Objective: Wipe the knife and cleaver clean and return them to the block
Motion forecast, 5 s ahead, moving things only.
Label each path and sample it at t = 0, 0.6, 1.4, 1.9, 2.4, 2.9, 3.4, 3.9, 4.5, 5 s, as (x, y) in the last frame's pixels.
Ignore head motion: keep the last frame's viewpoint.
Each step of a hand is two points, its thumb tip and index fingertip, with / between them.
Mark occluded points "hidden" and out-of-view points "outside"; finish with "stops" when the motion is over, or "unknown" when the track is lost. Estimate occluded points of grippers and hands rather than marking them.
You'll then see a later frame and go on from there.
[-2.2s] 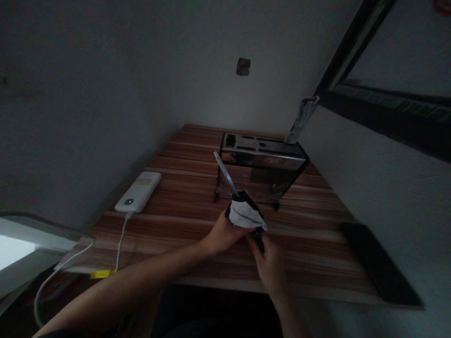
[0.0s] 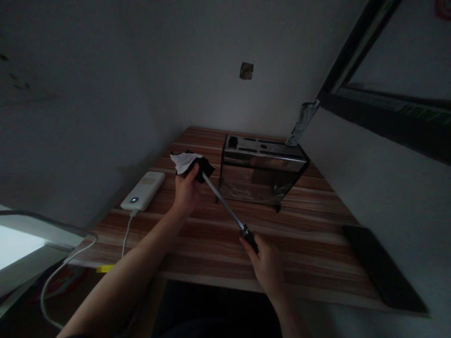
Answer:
black-handled steel sharpening rod: (227, 207) (230, 207) (244, 215) (235, 192) (235, 190) (233, 191) (241, 214) (232, 205) (227, 206) (231, 205)
black and white cloth: (192, 165) (198, 167) (234, 195) (241, 204) (247, 210) (245, 210) (230, 193) (206, 172) (192, 166) (204, 171)
left hand: (199, 164)/(195, 160) (207, 170)/(204, 167) (243, 206)/(242, 199) (251, 219)/(248, 208) (256, 229)/(251, 212) (255, 226)/(249, 211) (240, 202)/(239, 194) (213, 176)/(211, 169) (199, 165)/(196, 160) (211, 173)/(208, 169)

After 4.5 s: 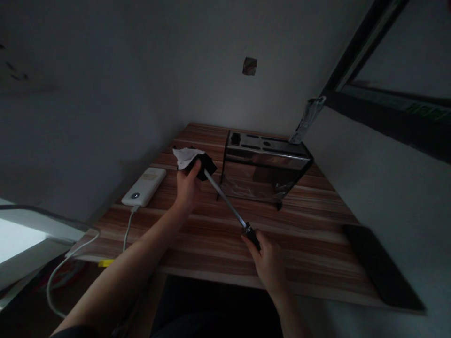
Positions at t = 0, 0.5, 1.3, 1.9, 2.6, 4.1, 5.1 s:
black-handled steel sharpening rod: (228, 203) (233, 202) (245, 212) (235, 189) (227, 179) (229, 203) (245, 212)
black and white cloth: (194, 161) (206, 167) (235, 193) (247, 208) (236, 196) (195, 163) (234, 193)
left hand: (201, 161)/(198, 156) (213, 170)/(210, 165) (245, 205)/(243, 196) (255, 228)/(251, 212) (247, 209)/(245, 200) (203, 163)/(201, 160) (244, 204)/(242, 196)

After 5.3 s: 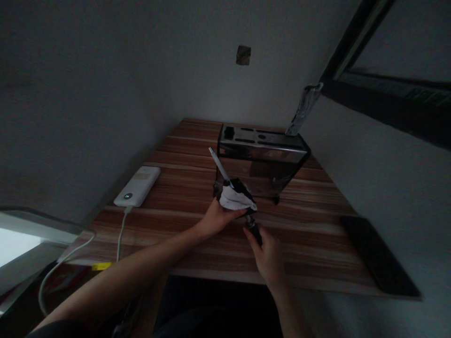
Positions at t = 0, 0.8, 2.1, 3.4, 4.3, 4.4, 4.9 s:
black-handled steel sharpening rod: (230, 183) (229, 185) (227, 198) (243, 213) (231, 186) (231, 187) (227, 179)
black and white cloth: (237, 197) (243, 204) (195, 160) (231, 191) (243, 205) (242, 206) (233, 193)
left hand: (247, 211)/(244, 199) (252, 220)/(248, 206) (205, 164)/(201, 158) (242, 207)/(239, 197) (250, 227)/(246, 207) (250, 226)/(247, 208) (245, 208)/(242, 196)

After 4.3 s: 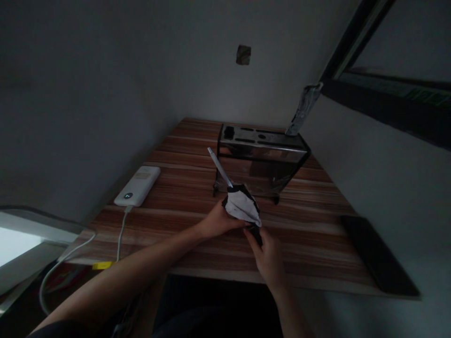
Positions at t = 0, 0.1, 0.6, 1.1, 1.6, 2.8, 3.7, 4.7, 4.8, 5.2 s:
black-handled steel sharpening rod: (231, 186) (231, 187) (227, 179) (229, 199) (222, 199) (267, 179) (364, 42) (309, 73) (308, 69) (280, 92)
black and white cloth: (242, 205) (242, 205) (233, 193) (204, 166) (181, 155) (207, 184) (251, 218) stops
left hand: (249, 226)/(246, 207) (250, 226)/(246, 207) (244, 208)/(241, 195) (214, 172)/(210, 164) (191, 155)/(184, 149) (209, 192)/(209, 182) (246, 234)/(257, 211) stops
right hand: (246, 230)/(248, 236) (246, 230)/(247, 235) (245, 230)/(244, 229) (242, 232)/(240, 229) (239, 233)/(239, 229) (289, 224)/(285, 213) outside outside outside (302, 35)/(307, 42)

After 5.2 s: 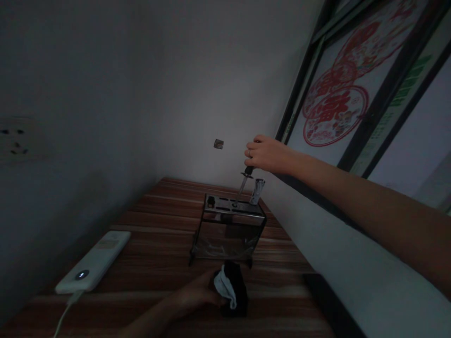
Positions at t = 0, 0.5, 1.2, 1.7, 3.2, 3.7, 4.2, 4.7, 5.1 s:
black-handled steel sharpening rod: (244, 182) (239, 195) (234, 203) (234, 205) (237, 200) stops
black and white cloth: (231, 287) (231, 288) (232, 287) (232, 288) (236, 291) (227, 292) (227, 285) (226, 295) (226, 296)
left hand: (224, 308)/(234, 276) (225, 308)/(234, 276) (226, 310)/(234, 279) (225, 309)/(234, 278) (221, 286)/(231, 278) (224, 282)/(230, 271) (221, 271)/(221, 272) (223, 277)/(218, 276) (224, 271)/(223, 271)
right hand: (251, 161)/(253, 164) (240, 187)/(243, 188) (236, 195)/(237, 197) (235, 196)/(237, 199) (247, 271)/(238, 265) (228, 276)/(229, 272) (231, 275)/(234, 268) (229, 277)/(233, 274) (229, 279)/(231, 276)

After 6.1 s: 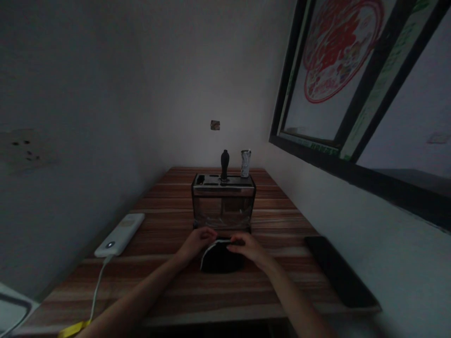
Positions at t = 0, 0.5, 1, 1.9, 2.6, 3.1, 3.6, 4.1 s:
cleaver with silver patterned handle: (245, 170) (245, 170) (245, 170) (245, 170) (245, 170) (239, 171) (237, 170) (235, 169)
left hand: (218, 238)/(216, 237) (220, 241)/(219, 237) (215, 233)/(214, 231) (214, 228)/(220, 221) (249, 167)/(253, 172) (253, 175)/(253, 172) unknown
right hand: (228, 248)/(230, 243) (226, 241)/(231, 241) (228, 238)/(233, 245) (229, 235)/(229, 234) (232, 239)/(230, 233) (230, 243)/(229, 233) stops

